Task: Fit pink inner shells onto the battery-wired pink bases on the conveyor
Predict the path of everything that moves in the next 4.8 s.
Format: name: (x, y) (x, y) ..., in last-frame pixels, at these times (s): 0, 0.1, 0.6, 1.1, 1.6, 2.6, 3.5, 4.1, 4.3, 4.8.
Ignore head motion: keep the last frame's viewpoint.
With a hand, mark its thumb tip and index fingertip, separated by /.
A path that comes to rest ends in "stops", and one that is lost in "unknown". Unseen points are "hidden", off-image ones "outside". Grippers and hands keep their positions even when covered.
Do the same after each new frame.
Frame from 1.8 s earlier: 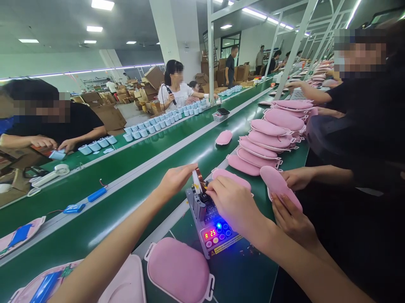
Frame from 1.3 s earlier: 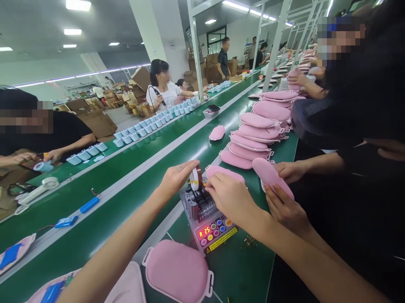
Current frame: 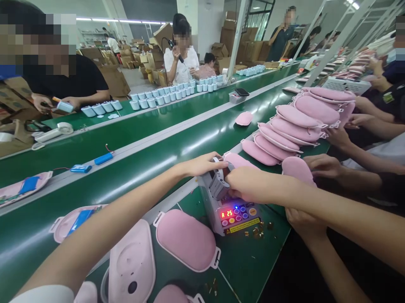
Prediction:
left hand: (228, 163)/(226, 163) (228, 165)/(223, 165) (229, 167)/(224, 163) (228, 165)/(224, 161) (227, 159)/(223, 164) (229, 158)/(223, 155) (226, 153)/(222, 157) (230, 158)/(221, 168) (230, 161)/(221, 167) (229, 161)/(221, 171)
right hand: (239, 192)/(242, 199) (239, 192)/(243, 199) (245, 199)/(241, 198) (241, 188)/(240, 193) (234, 183)/(230, 172) (253, 207)/(242, 188) stops

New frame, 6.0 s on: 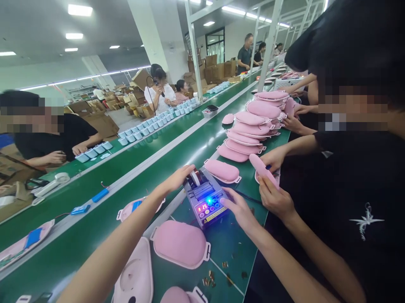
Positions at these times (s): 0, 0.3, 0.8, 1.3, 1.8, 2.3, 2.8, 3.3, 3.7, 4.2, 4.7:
pink base with battery and circuit board: (136, 209) (136, 209) (136, 209) (136, 209) (145, 203) (128, 268) (145, 276) (148, 280) stops
left hand: (196, 165)/(196, 176) (197, 168)/(196, 175) (195, 169)/(196, 168) (180, 165)/(184, 163) (158, 193)/(153, 192) (124, 252)/(127, 225) (127, 259)/(127, 256) (168, 196)/(170, 191) (198, 162)/(200, 166) (189, 163)/(194, 165) (192, 174)/(195, 170)
right hand: (220, 199)/(216, 190) (219, 200)/(216, 191) (228, 201)/(229, 201) (219, 217)/(222, 223) (221, 223)/(226, 226) (223, 245)/(233, 250) (232, 237)/(224, 237) (220, 197)/(219, 190) (237, 205)/(234, 212) (218, 217)/(220, 223) (213, 169)/(216, 172)

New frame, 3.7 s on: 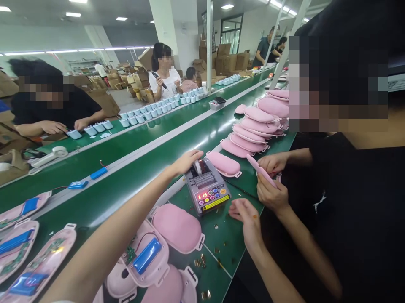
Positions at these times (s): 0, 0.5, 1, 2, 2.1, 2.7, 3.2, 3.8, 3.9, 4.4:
left hand: (201, 151)/(203, 155) (193, 151)/(197, 154) (193, 162)/(197, 159) (188, 165)/(198, 162) stops
right hand: (236, 197)/(231, 203) (217, 206)/(217, 212) (216, 159)/(218, 163) (192, 163)/(197, 165) (192, 162)/(199, 164) (200, 158)/(200, 160) (194, 164)/(199, 166) (194, 161)/(201, 164) (194, 160)/(201, 164) (199, 158)/(202, 157)

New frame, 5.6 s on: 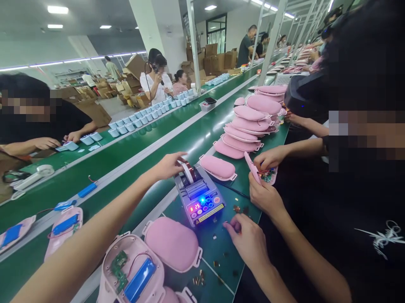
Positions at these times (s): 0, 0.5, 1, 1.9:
pink base with battery and circuit board: (132, 271) (132, 271) (132, 271) (115, 260)
pink base with battery and lit LED: (65, 232) (65, 232) (65, 232) outside
left hand: (183, 166)/(185, 165) outside/(224, 302) outside outside
right hand: (227, 221)/(237, 234) (211, 287)/(204, 269) (202, 274)/(199, 261) (108, 232)/(126, 222)

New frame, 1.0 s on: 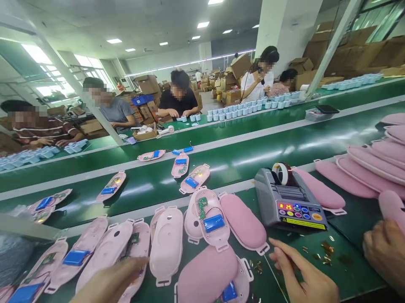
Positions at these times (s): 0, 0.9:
pink base with battery and circuit board: (211, 219) (215, 193)
pink base with battery and lit LED: (195, 178) (165, 165)
left hand: (133, 271)/(149, 260) (167, 163)/(171, 158)
right hand: (277, 256)/(271, 245) (216, 174)/(221, 177)

